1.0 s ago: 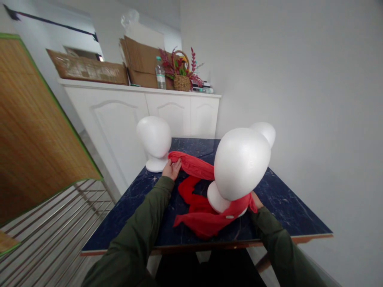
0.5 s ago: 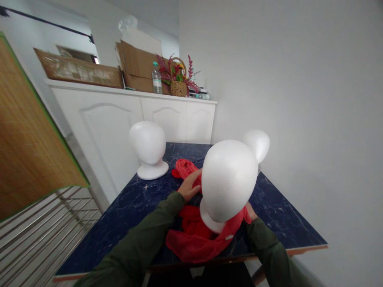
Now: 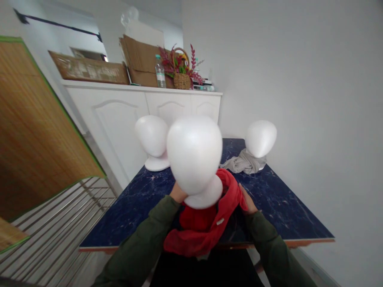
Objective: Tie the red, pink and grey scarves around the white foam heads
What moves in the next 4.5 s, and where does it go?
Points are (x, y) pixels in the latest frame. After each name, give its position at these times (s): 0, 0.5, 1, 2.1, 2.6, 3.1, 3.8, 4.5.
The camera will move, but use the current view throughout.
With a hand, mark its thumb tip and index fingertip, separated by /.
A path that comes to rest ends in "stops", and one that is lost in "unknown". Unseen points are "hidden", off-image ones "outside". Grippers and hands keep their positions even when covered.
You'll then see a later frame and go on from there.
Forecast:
white foam head: (195, 159) (127, 160) (135, 159) stops
white foam head: (260, 142) (260, 142) (260, 142) (260, 142) (255, 138) (251, 135) (234, 135) (228, 143)
pink scarf: (227, 207) (213, 197) (201, 214) stops
grey scarf: (244, 163) (244, 163) (244, 163) (244, 163) (243, 162) (243, 161) (222, 167) (215, 174)
left hand: (197, 184)/(195, 176) (146, 182)/(132, 178) (152, 184)/(129, 174) (195, 175)/(197, 170) (196, 176)/(198, 170) (195, 176)/(198, 170) (215, 187)/(210, 175) (177, 162)/(180, 159)
right hand: (239, 184)/(226, 188) (213, 207)/(215, 208) (220, 196)/(218, 202) (262, 169)/(269, 169) unknown

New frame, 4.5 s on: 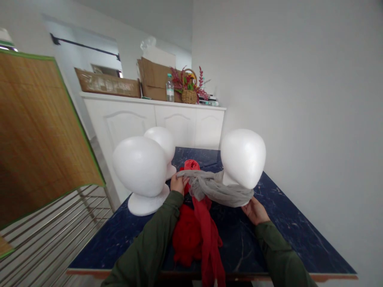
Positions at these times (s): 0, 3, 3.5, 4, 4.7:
white foam head: (242, 162) hidden (86, 213) (82, 216) (82, 216)
grey scarf: (220, 189) (216, 215) (215, 216) (216, 217) (217, 212)
right hand: (246, 194)/(244, 194) (222, 235)/(219, 224) (221, 234)/(219, 221) (230, 219)/(224, 215) (226, 229)/(224, 224)

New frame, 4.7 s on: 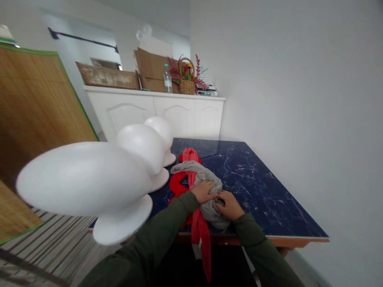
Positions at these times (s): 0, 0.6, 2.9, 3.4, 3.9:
white foam head: (93, 184) (93, 184) (126, 180) (259, 159) hidden
left hand: (217, 196)/(217, 187) (207, 189)/(207, 188) (171, 219)/(162, 208) (211, 180)/(210, 166) (196, 178)/(196, 179)
right hand: (217, 204)/(216, 200) (216, 185)/(215, 184) (220, 196)/(221, 185) (242, 180)/(249, 172) unknown

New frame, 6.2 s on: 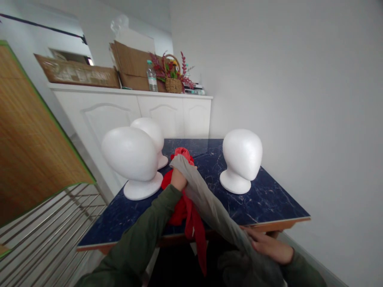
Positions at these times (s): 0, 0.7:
grey scarf: (212, 209) (223, 214)
left hand: (194, 168)/(192, 165) (227, 173)/(224, 177)
right hand: (253, 246)/(238, 226) (237, 229)/(226, 229)

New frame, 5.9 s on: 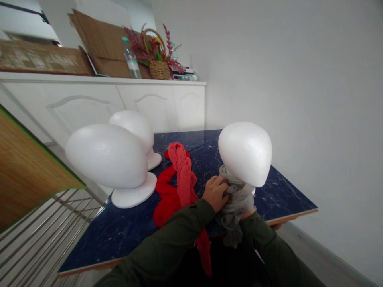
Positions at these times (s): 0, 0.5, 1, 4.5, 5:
white foam head: (245, 157) (245, 157) (245, 157) (236, 141) (239, 126)
grey scarf: (236, 201) (230, 200) (235, 202) (226, 175) (229, 148)
left hand: (229, 197)/(230, 188) (215, 179)/(215, 178) (219, 177)/(219, 179) (208, 169)/(211, 167) (211, 174)/(211, 172)

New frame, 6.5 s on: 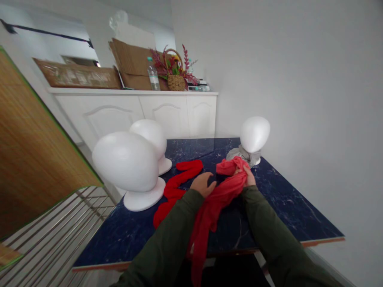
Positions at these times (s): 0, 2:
white foam head: (129, 166) (192, 167)
left hand: (215, 184)/(214, 177) (207, 206)/(202, 191)

